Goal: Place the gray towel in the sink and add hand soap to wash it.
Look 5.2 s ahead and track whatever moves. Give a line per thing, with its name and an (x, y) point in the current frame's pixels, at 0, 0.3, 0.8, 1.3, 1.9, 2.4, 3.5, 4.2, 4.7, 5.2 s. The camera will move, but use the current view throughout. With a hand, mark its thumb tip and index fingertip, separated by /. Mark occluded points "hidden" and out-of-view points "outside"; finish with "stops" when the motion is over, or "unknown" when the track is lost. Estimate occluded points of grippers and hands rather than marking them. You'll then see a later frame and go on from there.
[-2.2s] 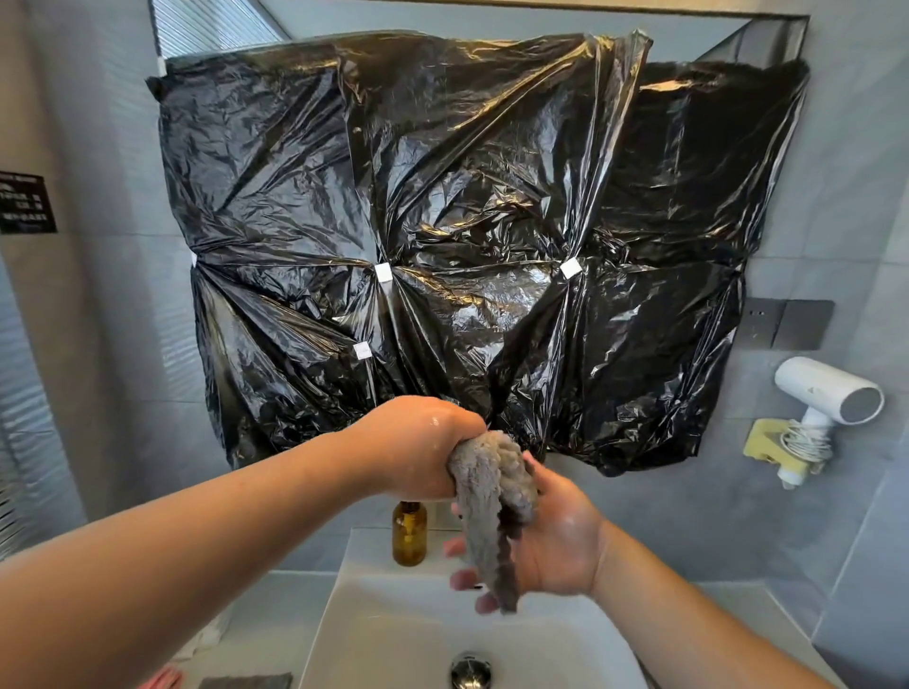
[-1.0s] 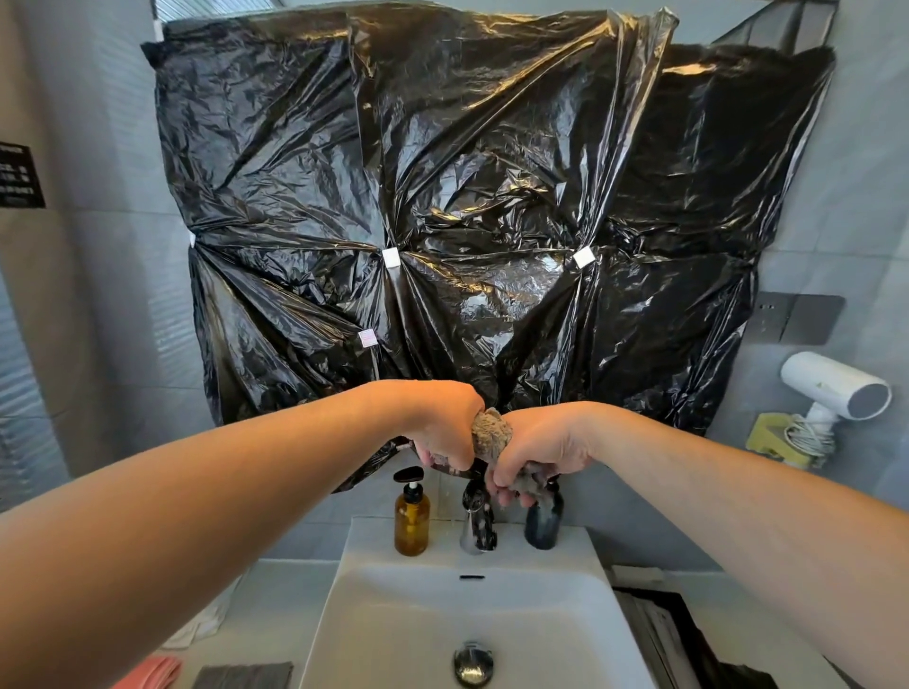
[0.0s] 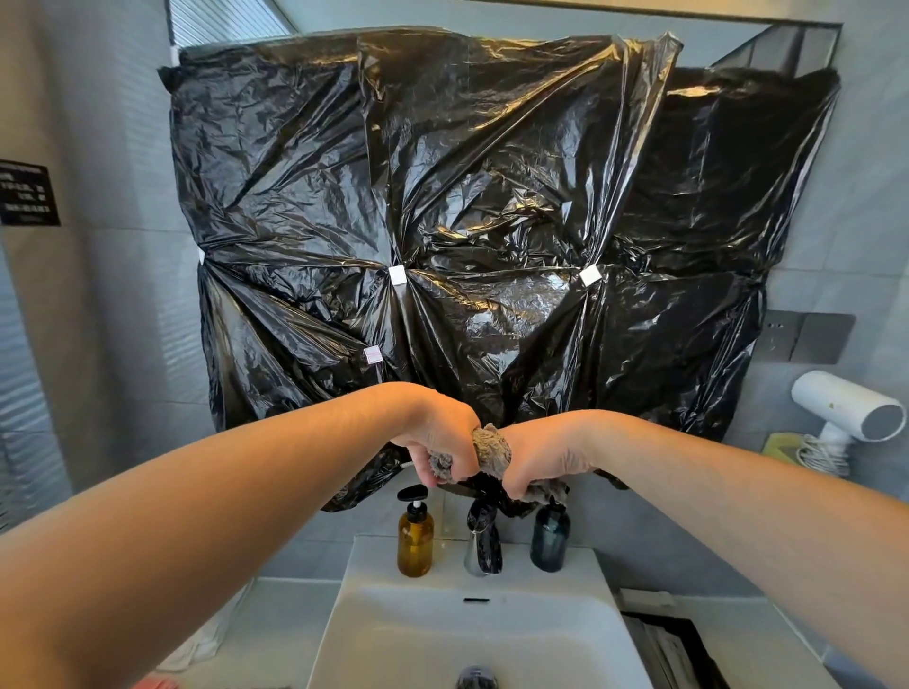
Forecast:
gray towel: (490, 450) (490, 458) (497, 450) (514, 471) (575, 504) (582, 505) (471, 431) (442, 464) (434, 432) (430, 400)
left hand: (456, 475)/(477, 464) (455, 482)/(472, 473) (486, 472)/(492, 463) (477, 419)/(494, 428) (559, 467)/(550, 487) (526, 400)/(529, 430) (436, 343)/(459, 355) (363, 378)/(364, 395) (353, 365)/(356, 364) (350, 325)/(349, 355)
right hand: (519, 485)/(503, 480) (521, 493)/(500, 492) (522, 477)/(504, 456) (533, 437)/(577, 465) (610, 416)/(593, 374) (640, 405)/(634, 417) (525, 456)/(518, 439) (529, 407)/(524, 391) (516, 389)/(515, 385) (528, 339)/(521, 357)

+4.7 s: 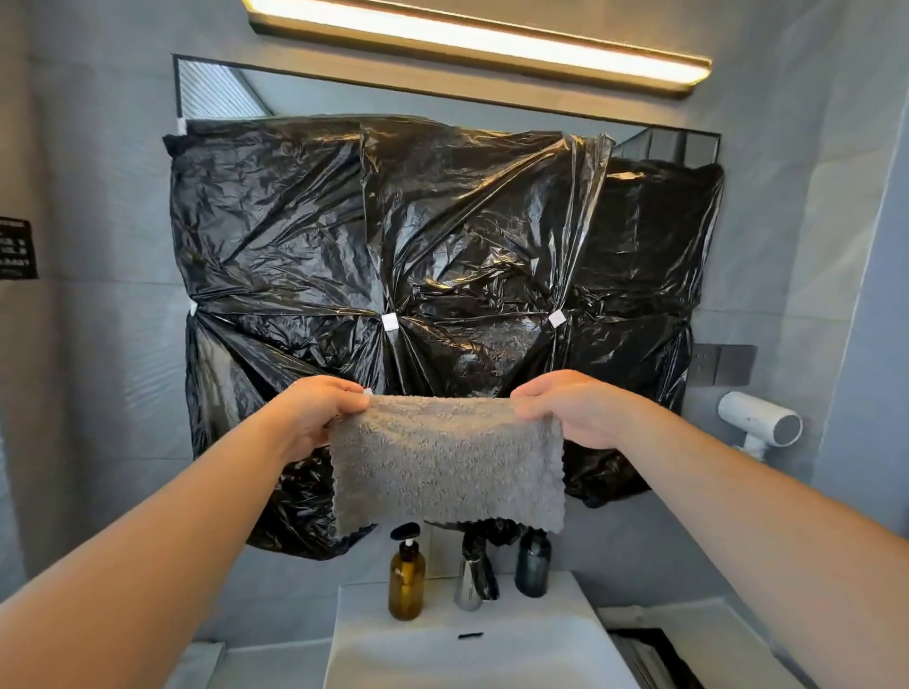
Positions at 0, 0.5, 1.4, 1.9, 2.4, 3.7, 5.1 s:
gray towel: (447, 462) (440, 434) (436, 433) (439, 452) (448, 468) (437, 471) outside
left hand: (370, 405)/(372, 404) (363, 369)/(359, 396) (353, 378)/(353, 392) (407, 370)/(432, 411) (431, 441)/(423, 452) (398, 402)/(396, 402) outside/(241, 675)
right hand: (517, 418)/(513, 415) (522, 375)/(516, 390) (507, 368)/(509, 386) (447, 383)/(440, 410) (467, 398)/(427, 415) (461, 393)/(447, 422) outside/(273, 665)

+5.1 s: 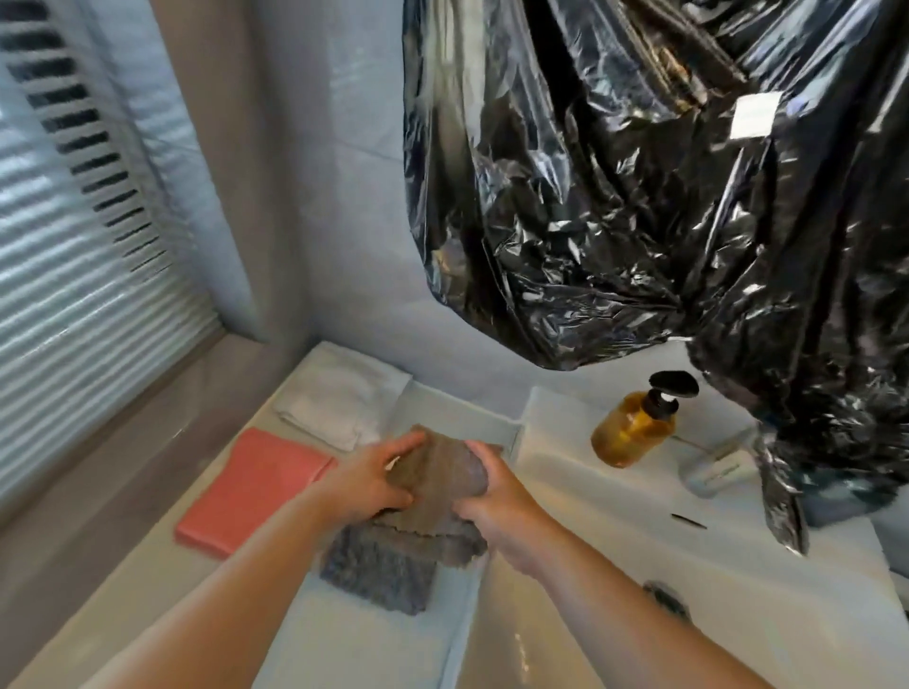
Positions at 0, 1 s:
gray towel: (433, 494) (434, 435)
left hand: (406, 506)/(424, 436) (413, 451)/(415, 439)
right hand: (446, 509)/(456, 445) (434, 443)/(438, 424)

